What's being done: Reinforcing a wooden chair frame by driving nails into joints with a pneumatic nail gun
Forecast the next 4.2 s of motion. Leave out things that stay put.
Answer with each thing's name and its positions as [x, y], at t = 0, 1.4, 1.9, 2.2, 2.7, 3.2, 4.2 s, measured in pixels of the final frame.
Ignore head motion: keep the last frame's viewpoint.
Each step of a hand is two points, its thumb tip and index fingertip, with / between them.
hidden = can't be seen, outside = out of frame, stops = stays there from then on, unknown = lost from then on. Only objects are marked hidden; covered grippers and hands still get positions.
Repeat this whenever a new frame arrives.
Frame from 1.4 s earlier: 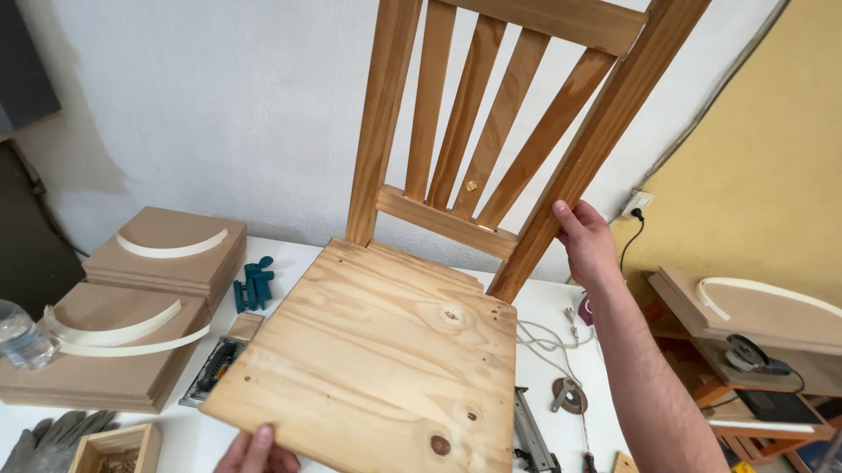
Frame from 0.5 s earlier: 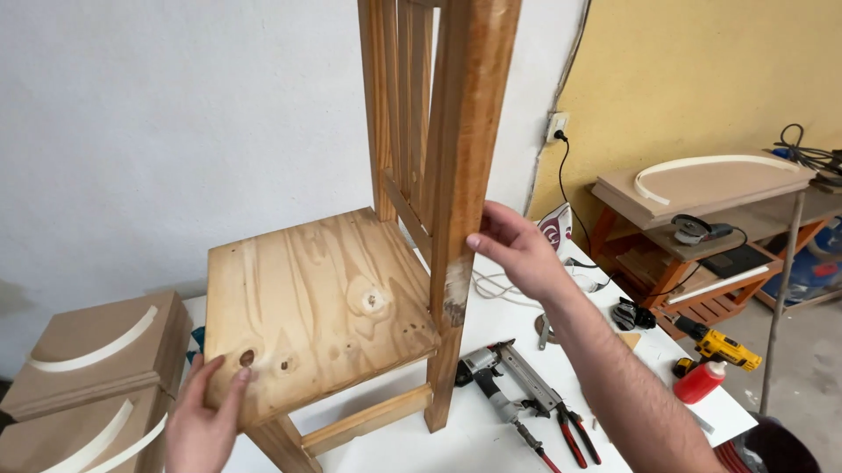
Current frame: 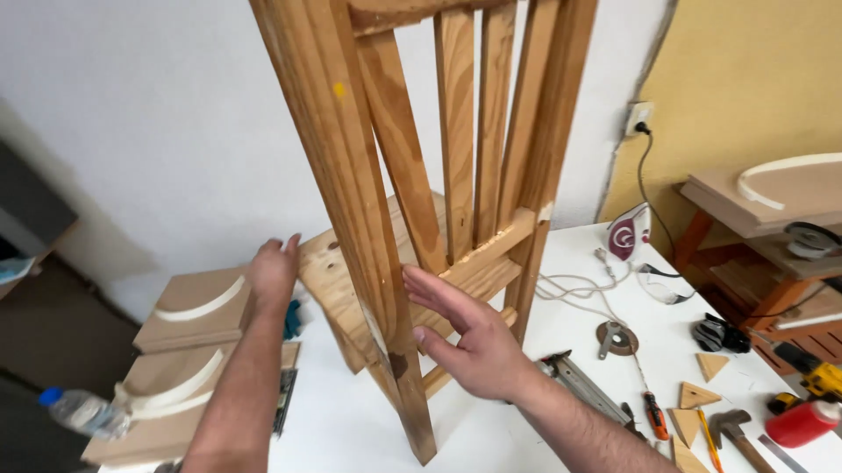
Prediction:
wooden chair with slatted back: [463, 268] [398, 301] [400, 300] [400, 300] [396, 292] stops
grey and black pneumatic nail gun: [574, 386] [551, 396] [600, 390] [628, 423] [585, 393] [562, 365] [576, 363]
left hand: [294, 241]/[282, 257] [302, 347]/[294, 321] [290, 342]/[252, 323] [449, 290]/[435, 275] [410, 297]/[409, 305] [423, 281]/[409, 263] [422, 282]/[415, 270]
right hand: [421, 332]/[415, 270] [552, 424]/[557, 421] [588, 413]/[620, 401] [592, 438]/[610, 435] [555, 414]/[575, 387] [535, 386]/[557, 354] [543, 388]/[572, 366]

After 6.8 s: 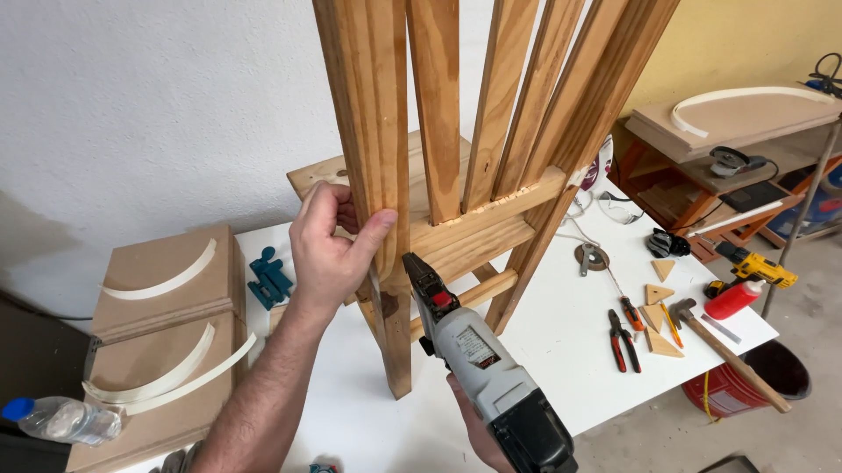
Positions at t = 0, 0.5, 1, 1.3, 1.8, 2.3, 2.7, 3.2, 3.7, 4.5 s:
wooden chair with slatted back: [476, 218] [478, 212] [477, 209] [486, 204] [476, 214] [485, 211] [488, 215] [481, 219] [481, 220] [508, 225]
grey and black pneumatic nail gun: hidden hidden [471, 355] [505, 368] [734, 54] outside outside outside outside [653, 309]
left hand: [391, 206]/[356, 201] [389, 203]/[355, 197] [390, 201]/[353, 196] [391, 201]/[355, 196] outside outside outside outside outside [595, 358]/[579, 323]

